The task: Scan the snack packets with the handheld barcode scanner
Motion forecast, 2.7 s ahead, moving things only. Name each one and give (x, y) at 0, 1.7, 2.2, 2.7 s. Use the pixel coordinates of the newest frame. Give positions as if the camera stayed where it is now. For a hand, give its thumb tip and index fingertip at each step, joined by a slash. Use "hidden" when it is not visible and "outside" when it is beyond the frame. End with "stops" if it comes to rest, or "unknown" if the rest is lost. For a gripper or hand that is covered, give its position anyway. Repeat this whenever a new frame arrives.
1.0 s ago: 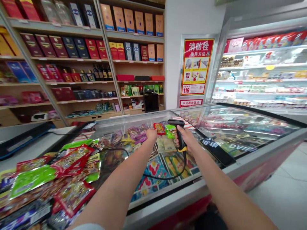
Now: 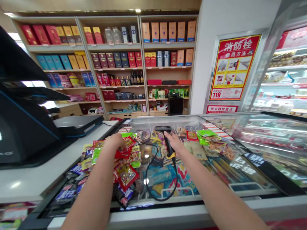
black and yellow barcode scanner: (166, 136) (164, 145) (193, 135) (213, 135)
small red snack packet: (126, 144) (143, 133) (173, 130) hidden
left hand: (128, 138)/(119, 137) (140, 134)/(140, 133) (172, 129)/(170, 128) unknown
right hand: (163, 132)/(165, 139) (159, 143)/(163, 149) (189, 131)/(191, 139) (209, 130)/(211, 137)

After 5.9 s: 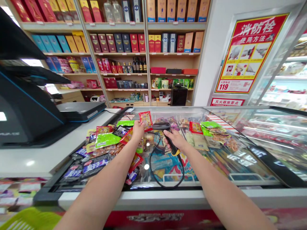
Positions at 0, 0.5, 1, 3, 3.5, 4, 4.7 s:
black and yellow barcode scanner: (166, 133) (174, 129) (218, 127) (165, 134) (164, 135) (166, 133) (219, 126)
small red snack packet: (146, 121) (155, 119) hidden (196, 128) (196, 128) (196, 128) hidden
small red snack packet: (128, 137) (128, 137) (128, 137) hidden (144, 121) (165, 122) (196, 122)
left hand: (144, 123)/(142, 122) (151, 122)/(150, 120) unknown
right hand: (161, 131)/(165, 136) (170, 125)/(172, 132) (213, 122)/(215, 129) (161, 131)/(164, 137) (160, 132)/(164, 141) (162, 130)/(165, 138) (215, 121)/(214, 127)

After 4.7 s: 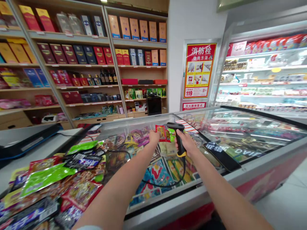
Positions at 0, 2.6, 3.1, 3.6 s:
black and yellow barcode scanner: (178, 134) (132, 149) (155, 138) (182, 134)
small red snack packet: (162, 133) (151, 144) stops
black and purple snack packet: (84, 161) (117, 143) (141, 137) (167, 135)
left hand: (158, 133)/(157, 131) (120, 146)/(119, 146) (133, 138)/(131, 139) (162, 135)/(161, 131)
right hand: (174, 130)/(175, 136) (127, 147)/(131, 151) (151, 134)/(153, 142) (178, 131)/(180, 136)

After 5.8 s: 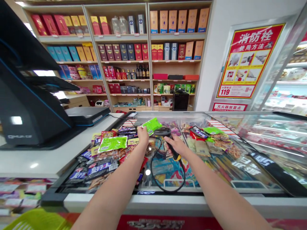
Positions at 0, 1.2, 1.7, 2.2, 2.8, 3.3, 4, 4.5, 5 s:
black and yellow barcode scanner: (167, 138) (190, 133) (227, 133) (195, 132) (169, 139) (175, 137) (175, 142) (176, 142) (183, 131)
green snack packet: hidden (170, 125) (204, 127) stops
green snack packet: (113, 144) (113, 144) (113, 144) (113, 144) (114, 145) (140, 129) (162, 132) (162, 132) hidden
right hand: (163, 138)/(167, 142) (186, 130)/(188, 136) (222, 129)/(224, 135) (192, 129)/(194, 135) (165, 137)/(167, 142) (171, 134)/(175, 140) (171, 141)/(175, 145) (173, 141)/(178, 146) (179, 130)/(182, 135)

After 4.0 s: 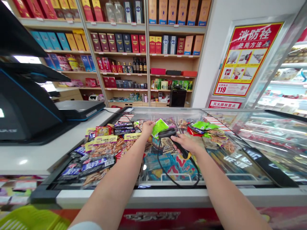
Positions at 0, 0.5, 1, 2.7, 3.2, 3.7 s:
black and yellow barcode scanner: (172, 137) (173, 137) (180, 127) (179, 133) (206, 124) (223, 128)
green snack packet: (159, 128) (159, 128) hidden hidden (188, 118) (207, 124)
right hand: (169, 137)/(172, 141) (170, 136)/(175, 141) (177, 126)/(179, 130) (175, 132)/(178, 136) (202, 120)/(204, 127) (221, 123)/(218, 130)

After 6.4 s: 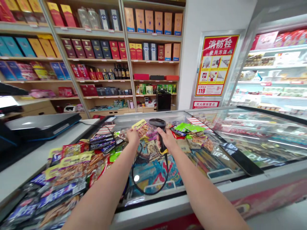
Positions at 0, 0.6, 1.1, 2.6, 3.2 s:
black and yellow barcode scanner: (160, 130) (204, 127) (186, 132) (157, 142) (156, 144)
yellow-topped snack packet: hidden (191, 122) (193, 128) stops
red and orange snack packet: (98, 172) (98, 172) (98, 172) (131, 137) (132, 137)
right hand: (157, 128)/(159, 134) (203, 122)/(202, 129) (183, 127)/(184, 135) (152, 141)/(157, 146) (151, 143)/(155, 147)

